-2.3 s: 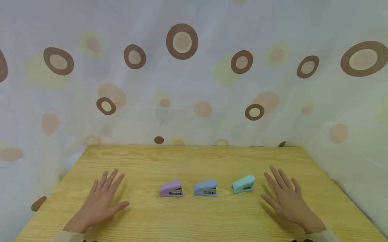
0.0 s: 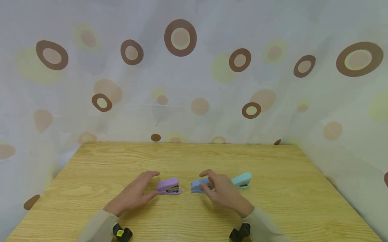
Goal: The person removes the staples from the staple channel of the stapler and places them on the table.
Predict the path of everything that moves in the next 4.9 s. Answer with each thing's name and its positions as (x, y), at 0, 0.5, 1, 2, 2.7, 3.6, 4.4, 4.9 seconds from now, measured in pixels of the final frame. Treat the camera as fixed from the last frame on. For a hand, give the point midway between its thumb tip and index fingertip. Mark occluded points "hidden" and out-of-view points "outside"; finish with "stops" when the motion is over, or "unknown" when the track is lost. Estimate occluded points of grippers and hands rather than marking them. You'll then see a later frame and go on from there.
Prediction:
purple stapler: (169, 188) (169, 188) (170, 186) (162, 187) (158, 188) (165, 190) stops
left hand: (166, 180) (175, 179) (178, 180) (163, 180) (158, 183) (170, 187) stops
right hand: (204, 178) (187, 187) (183, 186) (182, 186) (181, 187) (180, 187) stops

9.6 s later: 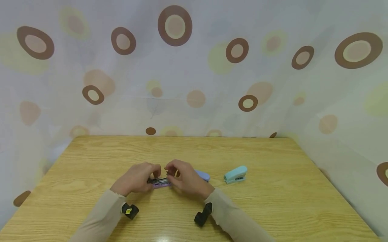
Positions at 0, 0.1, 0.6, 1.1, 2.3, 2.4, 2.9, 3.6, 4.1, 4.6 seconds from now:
silver staple strip: (168, 172) (168, 174) (178, 188) (193, 209) (199, 215) stops
left hand: (162, 180) (162, 179) (162, 179) (163, 179) (177, 173) (180, 173) (207, 175) (209, 174) (204, 169) (197, 169)
right hand: (172, 172) (173, 173) (180, 188) (194, 207) (212, 177) (211, 176) (208, 179) (209, 182) stops

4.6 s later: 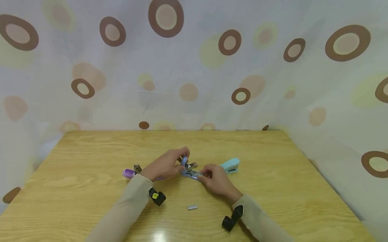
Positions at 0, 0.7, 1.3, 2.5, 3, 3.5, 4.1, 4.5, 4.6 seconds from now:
blue stapler: (189, 169) (182, 169) stops
silver staple strip: hidden hidden hidden hidden hidden (197, 164) (201, 181) (204, 197) (203, 198)
left hand: (191, 162) (179, 163) stops
right hand: (203, 175) (203, 174) (202, 170) (206, 168) (204, 167) (201, 163) (205, 180) (207, 195) (207, 197)

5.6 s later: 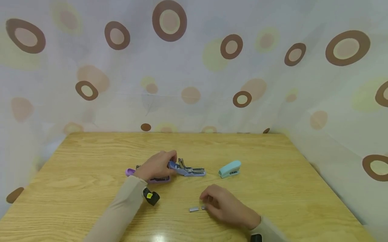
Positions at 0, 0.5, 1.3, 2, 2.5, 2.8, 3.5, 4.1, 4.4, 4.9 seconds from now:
mint green stapler: (230, 169) (230, 169) (230, 169) (235, 170) (238, 168) (238, 168) (239, 169) (236, 170) (231, 170) (228, 172)
left hand: (181, 166) (185, 158) (217, 159) (233, 163) (242, 164) (241, 164) (242, 166) (236, 165) (230, 165) (222, 168)
right hand: (207, 199) (225, 174) (241, 158) (237, 162) (236, 164) (236, 166) (237, 167) stops

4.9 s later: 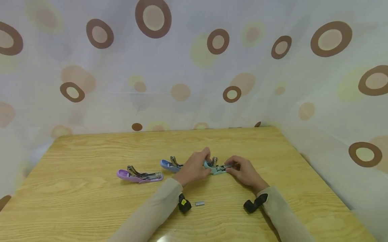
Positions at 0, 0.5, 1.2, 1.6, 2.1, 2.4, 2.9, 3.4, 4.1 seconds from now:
silver staple strip: hidden hidden hidden hidden hidden (225, 164) (224, 154) (214, 167) (207, 185)
right hand: (228, 165) (227, 167) (230, 168) (229, 167) (230, 165) (228, 161) (229, 152) (218, 166) (210, 188)

